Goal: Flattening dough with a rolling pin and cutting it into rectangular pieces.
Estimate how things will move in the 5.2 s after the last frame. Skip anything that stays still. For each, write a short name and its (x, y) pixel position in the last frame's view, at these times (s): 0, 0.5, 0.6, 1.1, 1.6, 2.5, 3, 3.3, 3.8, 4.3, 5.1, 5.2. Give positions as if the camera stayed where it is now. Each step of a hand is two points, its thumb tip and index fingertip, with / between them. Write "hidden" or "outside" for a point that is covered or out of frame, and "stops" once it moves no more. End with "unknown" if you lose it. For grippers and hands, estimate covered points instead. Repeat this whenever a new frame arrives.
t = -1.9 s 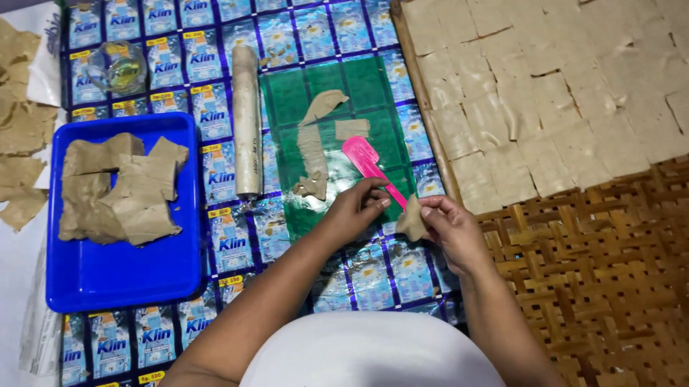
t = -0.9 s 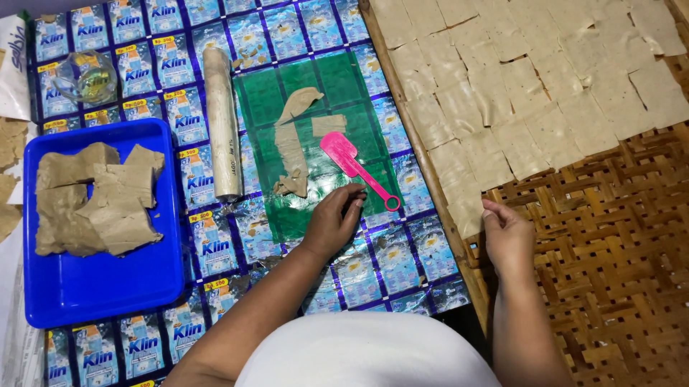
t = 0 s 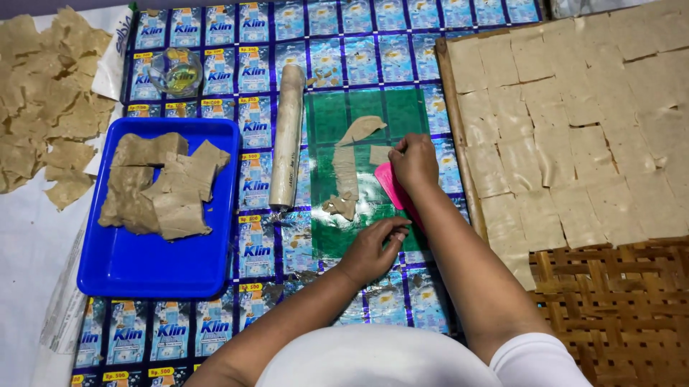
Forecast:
pink plastic spatula: (399, 199) (399, 199) (399, 199) (399, 199) (399, 199) (399, 199) (398, 213) (371, 250) (371, 159) (382, 189) (148, 221) (139, 228)
rectangular dough piece: (382, 155) (382, 153) (382, 152) (481, 191) (518, 305) (518, 310) stops
ragged dough offcut strip: (344, 168) (344, 168) (344, 168) (344, 168) (344, 168) (344, 168) (344, 168) (344, 168) (356, 137) (341, 147) stops
left hand: (400, 235)/(409, 222) (398, 236)/(407, 222) (399, 236)/(408, 222) (402, 238)/(412, 226) (408, 243)/(414, 229) (402, 247)/(412, 235) (367, 237)/(375, 225) (313, 248)/(315, 230) (312, 248)/(312, 229) (286, 243)/(303, 233) (177, 243)/(151, 230) (180, 235)/(147, 229)
right hand: (391, 156)/(399, 153) (392, 149)/(395, 149) (391, 146)/(393, 144) (487, 186)/(490, 180) (534, 309)/(531, 302) (552, 303)/(555, 287) (400, 225)/(411, 219) (397, 258)/(382, 248) (389, 172)/(376, 156) (396, 196)/(399, 189) (229, 202)/(225, 205) (230, 204)/(225, 207)

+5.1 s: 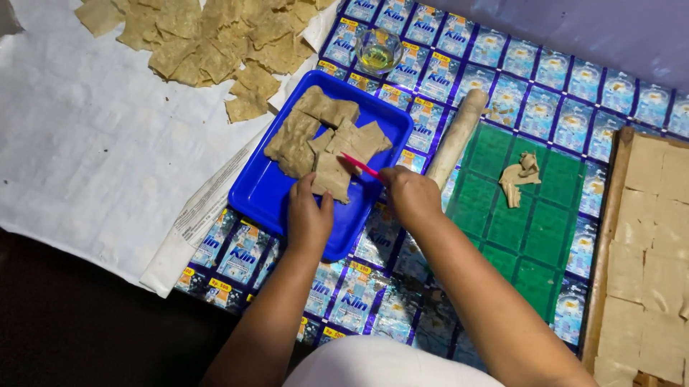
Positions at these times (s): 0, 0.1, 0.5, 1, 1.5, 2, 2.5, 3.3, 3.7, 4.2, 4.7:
pale rolling pin: (452, 144) (452, 144) (452, 144) (452, 144) (452, 144) (452, 144) (442, 147) (517, 173) (521, 187) (512, 184) (511, 178)
pink plastic spatula: (376, 174) (377, 178) (405, 192) (615, 249) outside stops
slab of tan dough: (333, 180) (333, 181) (337, 194) (514, 185) (580, 182) (598, 168) (609, 159) stops
left hand: (330, 197)/(314, 176) (333, 191)/(310, 173) (341, 200)/(329, 186) (499, 185)/(502, 162) (538, 173)/(558, 161) (530, 179)/(549, 156) (450, 180)/(438, 138) (520, 147)/(500, 150) (513, 159)/(501, 151) (518, 220)/(535, 202) (503, 209)/(526, 202)
right hand: (392, 184)/(383, 185) (395, 187)/(384, 186) (412, 214)/(402, 201) (567, 268)/(573, 252) (523, 241)/(517, 229) (527, 212)/(531, 178) (546, 259)/(561, 232) (551, 162)/(553, 177) (564, 179)/(567, 164) (547, 165)/(536, 159) (541, 184)/(554, 192)

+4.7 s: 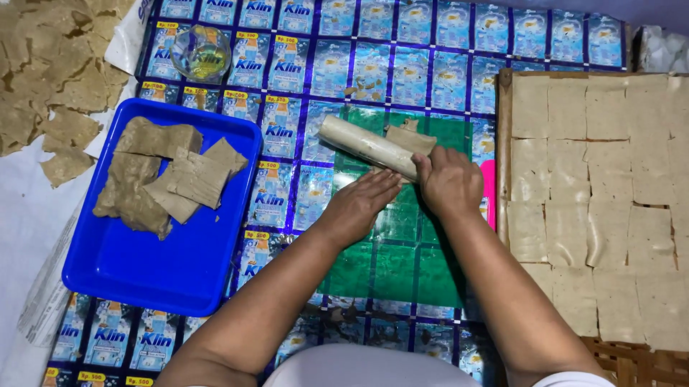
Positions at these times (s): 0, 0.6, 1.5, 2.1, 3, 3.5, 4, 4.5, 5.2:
pale rolling pin: (394, 158) (401, 150) (396, 168) (392, 187) (394, 163) (391, 196) (387, 225) (391, 182) (383, 217)
left hand: (381, 200)/(402, 186) (373, 141)/(374, 119) (367, 141)/(362, 124) (363, 175)/(361, 149) (360, 132)/(355, 108) (351, 202)/(358, 173) (355, 230)/(349, 194) (358, 139)/(350, 117) (352, 202)/(347, 174)
right hand: (419, 160)/(436, 162) (431, 142)/(441, 147) (423, 143)/(435, 115) (421, 173)/(447, 143) (420, 128)/(437, 101) (415, 209)/(434, 168) (409, 238)/(427, 196) (421, 139)/(432, 120) (412, 208)/(439, 176)

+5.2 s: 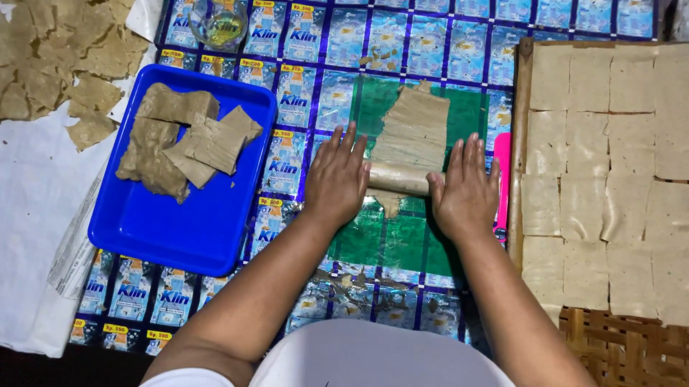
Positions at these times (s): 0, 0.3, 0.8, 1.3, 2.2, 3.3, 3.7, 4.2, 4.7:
pale rolling pin: (399, 178) (410, 146) (406, 164) (403, 185) (401, 223) (398, 191) (398, 193) (392, 220) (398, 173)
left hand: (368, 164)/(364, 137) (372, 97)/(367, 64) (375, 147)/(373, 120) (376, 181)/(369, 148) (416, 186)/(427, 168) (372, 170)/(367, 137) (374, 166)/(368, 139) (350, 225)/(360, 194) (371, 149)/(365, 119)
right hand: (430, 175)/(460, 142) (445, 98)/(462, 69) (437, 149)/(453, 120) (432, 191)/(461, 155) (403, 269)/(431, 237) (427, 170)/(439, 149) (428, 173)/(441, 147) (421, 237)/(438, 200) (428, 156)/(451, 125)

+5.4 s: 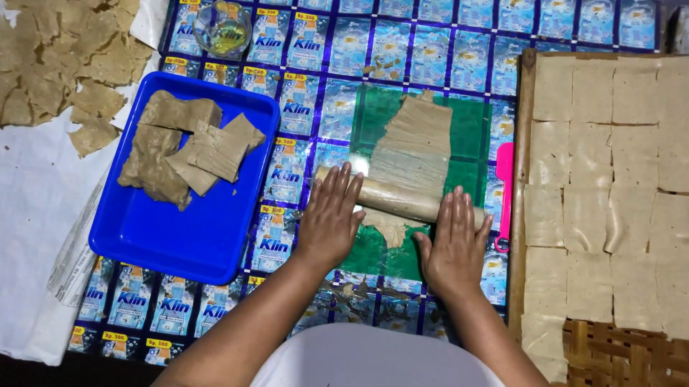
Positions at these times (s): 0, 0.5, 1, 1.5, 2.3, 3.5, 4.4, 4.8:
pale rolling pin: (401, 200) (408, 137) (397, 181) (399, 195) (362, 159) (334, 146) stops
pink plastic spatula: (505, 195) (505, 195) (505, 195) (505, 195) (505, 195) (510, 208) (499, 162) (456, 154)
left hand: (364, 209)/(360, 174) (381, 92)/(370, 61) (367, 170)/(362, 159) (371, 161)/(366, 130) (337, 211)/(320, 190) (323, 199)/(310, 180) stops
right hand: (415, 233)/(447, 196) (435, 96)/(455, 68) (429, 186)/(445, 161) (431, 165)/(440, 139) (493, 248)/(498, 232) (502, 201)/(509, 194) (491, 160)/(491, 162) (444, 157)/(447, 156)

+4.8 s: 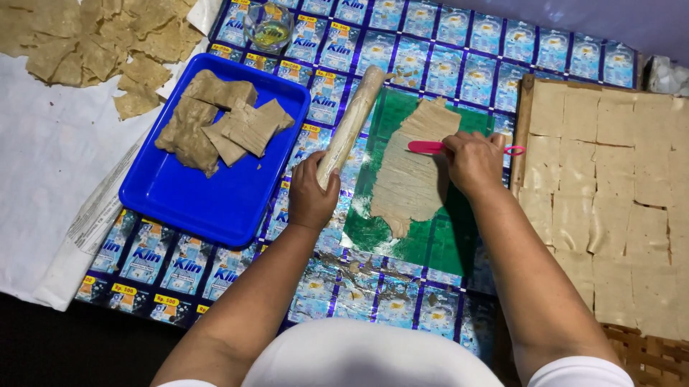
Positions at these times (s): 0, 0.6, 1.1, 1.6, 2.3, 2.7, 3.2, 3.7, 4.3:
pink plastic spatula: (456, 148) (468, 163) (488, 216) (456, 212) (457, 247) (411, 263) (382, 262) (437, 241) (442, 202)
small dough trimming: hidden hidden hidden hidden (397, 221) (395, 220) (367, 229) (372, 214) (372, 214)
left hand: (334, 172)/(325, 155) (333, 171)/(323, 153) (334, 173)/(324, 154) (333, 173)/(323, 154) (333, 175)/(323, 157) (335, 178)/(325, 161) (365, 210)/(365, 208) (360, 205)/(363, 204) (358, 199)/(359, 201)
right hand: (444, 154)/(447, 153) (460, 166)/(461, 163) (481, 220)/(479, 219) (449, 218)/(446, 214) (451, 241)/(449, 251) (397, 255)/(401, 264) (373, 262)/(381, 262) (433, 242)/(441, 248) (439, 201)/(445, 207)

